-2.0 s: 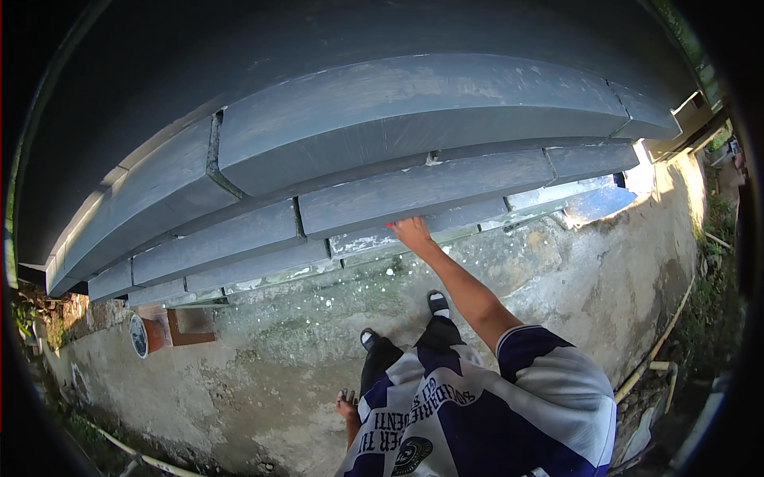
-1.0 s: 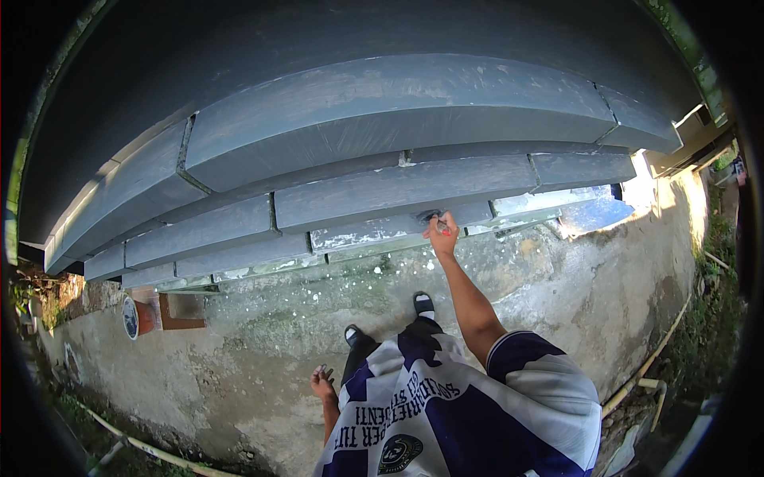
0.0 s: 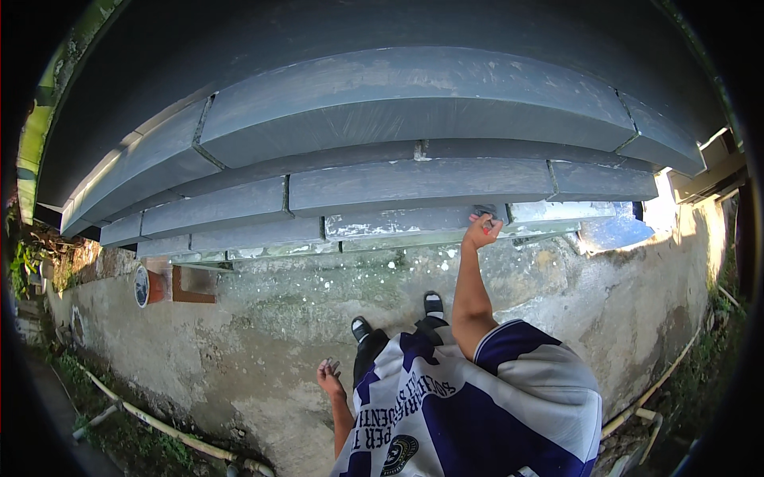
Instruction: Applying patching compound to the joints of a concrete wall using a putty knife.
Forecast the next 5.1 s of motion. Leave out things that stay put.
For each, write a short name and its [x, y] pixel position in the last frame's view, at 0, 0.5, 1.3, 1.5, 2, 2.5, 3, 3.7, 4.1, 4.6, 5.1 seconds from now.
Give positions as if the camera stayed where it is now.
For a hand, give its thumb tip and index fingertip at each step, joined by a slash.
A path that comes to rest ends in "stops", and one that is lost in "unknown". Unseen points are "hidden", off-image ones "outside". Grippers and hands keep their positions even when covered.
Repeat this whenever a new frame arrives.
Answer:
paintbrush with red handle: [485, 217] [458, 218] [420, 239] [420, 240] [382, 249] [410, 244] [433, 241] [375, 233] [403, 231] [393, 223] [407, 220]
left hand: [326, 366]/[325, 361] [299, 357]/[300, 353] [281, 326]/[283, 322] [280, 314]/[282, 312] [267, 296]/[269, 295] [250, 306]/[253, 305] [265, 296]/[267, 296] [263, 304]/[265, 302] [260, 308]/[263, 307] [261, 311]/[263, 311] [260, 321]/[263, 321]
right hand: [480, 211]/[479, 217] [463, 218]/[464, 222] [420, 242]/[421, 251] [413, 244]/[412, 253] [380, 249]/[381, 257] [411, 247]/[409, 252] [431, 242]/[429, 249] [371, 239]/[373, 246] [398, 235]/[399, 242] [386, 226]/[389, 228] [405, 228]/[405, 223]

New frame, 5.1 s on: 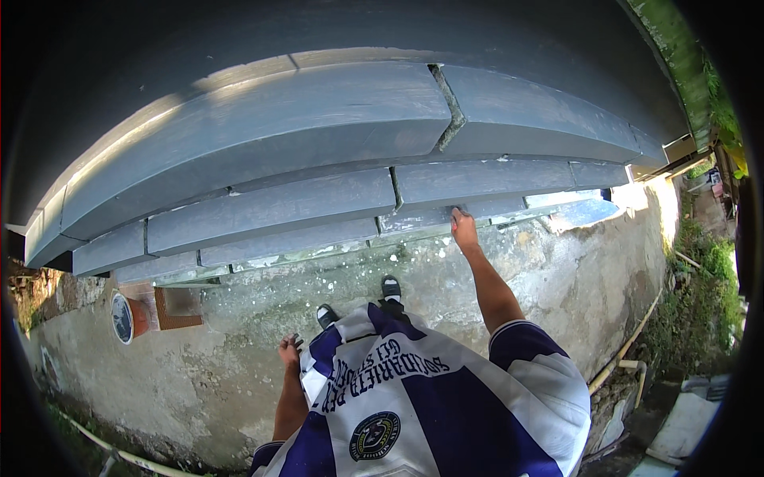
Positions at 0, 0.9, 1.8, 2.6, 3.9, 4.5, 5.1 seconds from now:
paintbrush with red handle: [455, 211] [477, 207] [390, 223] [418, 217] [422, 223] [432, 218] [428, 224]
left hand: [291, 335]/[292, 335] [284, 331]/[284, 329] [290, 315]/[293, 309] [288, 322]/[289, 322] [285, 330]/[286, 328] stops
right hand: [453, 219]/[454, 214] [471, 202]/[475, 204] [389, 226]/[394, 226] [417, 220]/[419, 222] [420, 228]/[423, 232] [428, 220]/[433, 223] [429, 218]/[434, 226]

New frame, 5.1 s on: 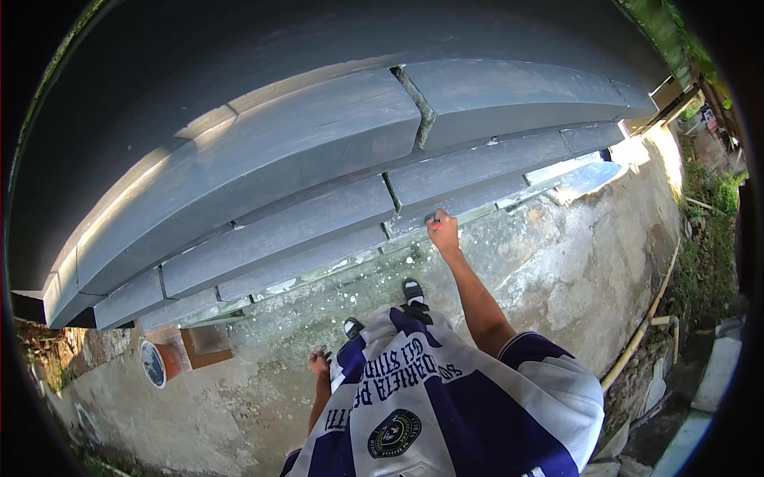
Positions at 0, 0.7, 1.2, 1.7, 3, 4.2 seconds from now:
paintbrush with red handle: [432, 221] [438, 220] [472, 211] [465, 203] [434, 215] [457, 311]
left hand: [320, 348]/[320, 345] [321, 350]/[321, 348] [316, 349]/[316, 347] [320, 343]/[320, 341] [324, 338]/[325, 335] [329, 335]/[328, 329]
right hand: [432, 215]/[439, 222] [436, 222]/[441, 229] [466, 215]/[468, 220] [466, 202]/[468, 205] [430, 216]/[433, 220] [464, 312]/[466, 316]

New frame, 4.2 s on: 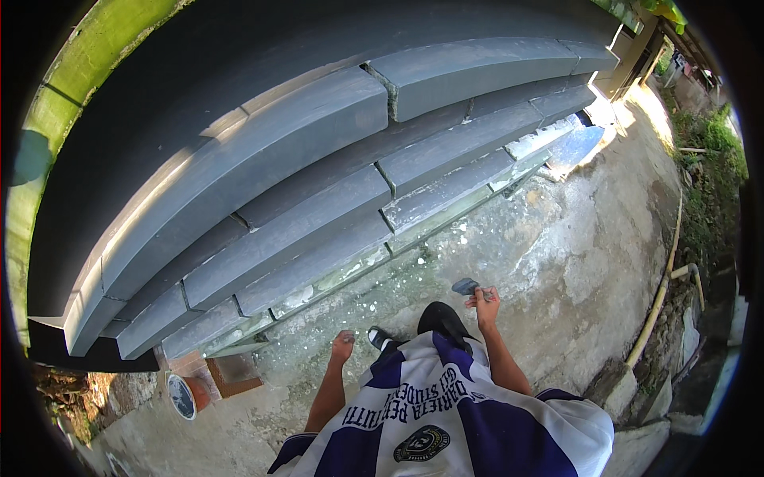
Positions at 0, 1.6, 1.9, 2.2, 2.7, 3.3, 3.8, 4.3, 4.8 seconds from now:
paintbrush with red handle: [470, 289] [378, 389] [339, 403] [270, 408] [201, 412] [178, 407] [192, 399] [200, 404] [202, 403]
left hand: [351, 338]/[351, 332] outside outside outside outside outside [226, 471]/[226, 468] [219, 468]/[218, 465] [217, 469]/[216, 466]
right hand: [478, 288]/[480, 292] [381, 389]/[386, 386] [338, 402]/[345, 399] [266, 404]/[273, 403] [200, 409]/[202, 407] [175, 404]/[177, 401] [191, 401]/[193, 398] [200, 404]/[202, 402] [202, 406]/[203, 403]

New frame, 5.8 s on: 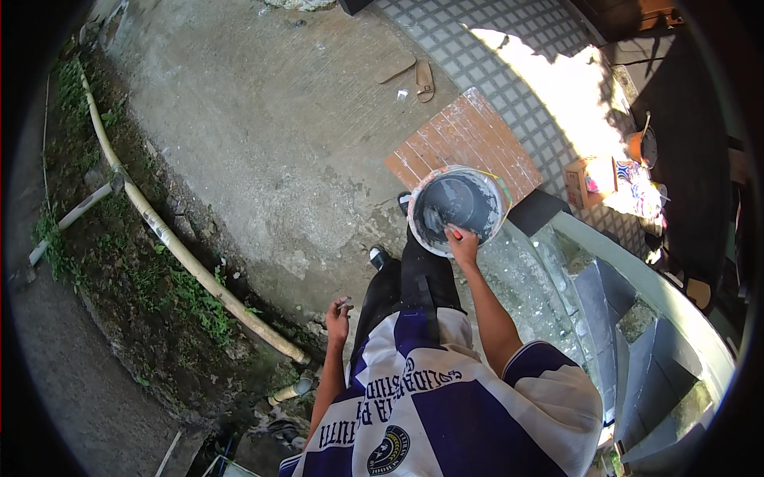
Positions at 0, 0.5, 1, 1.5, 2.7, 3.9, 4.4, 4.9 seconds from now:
paintbrush with red handle: [441, 224] [439, 224] [472, 254] [465, 386] [506, 434] [606, 395] [606, 386] [606, 393]
left hand: [345, 306]/[347, 299] [350, 297]/[351, 290] [331, 289]/[334, 283] [324, 283]/[332, 275] [509, 383]/[513, 383] [554, 408]/[557, 405] stops
right hand: [445, 231]/[448, 225] [448, 227]/[450, 231] [467, 270]/[461, 271] [448, 395]/[448, 391] [492, 442]/[494, 438] [596, 401]/[601, 399] [597, 391]/[605, 387] [599, 398]/[604, 394]

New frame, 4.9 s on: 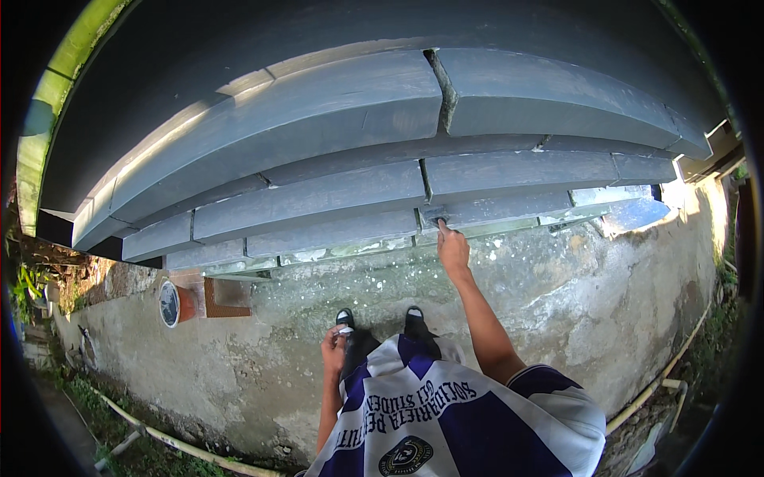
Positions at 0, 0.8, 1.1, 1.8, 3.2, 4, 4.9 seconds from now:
paintbrush with red handle: [438, 219] [438, 224] [477, 218] [474, 216] [488, 215] [450, 222] [458, 213]
left hand: [343, 336]/[345, 327] [329, 328]/[330, 320] [324, 327]/[325, 320] [326, 325]/[327, 318] [324, 327]/[315, 319] [319, 329]/[315, 322] [319, 338]/[316, 332]
right hand: [442, 236]/[441, 225] [448, 240]/[442, 246] [475, 233]/[477, 235] [474, 230]/[477, 233] [488, 232]/[494, 224] [438, 235]/[442, 237] [460, 222]/[459, 216]

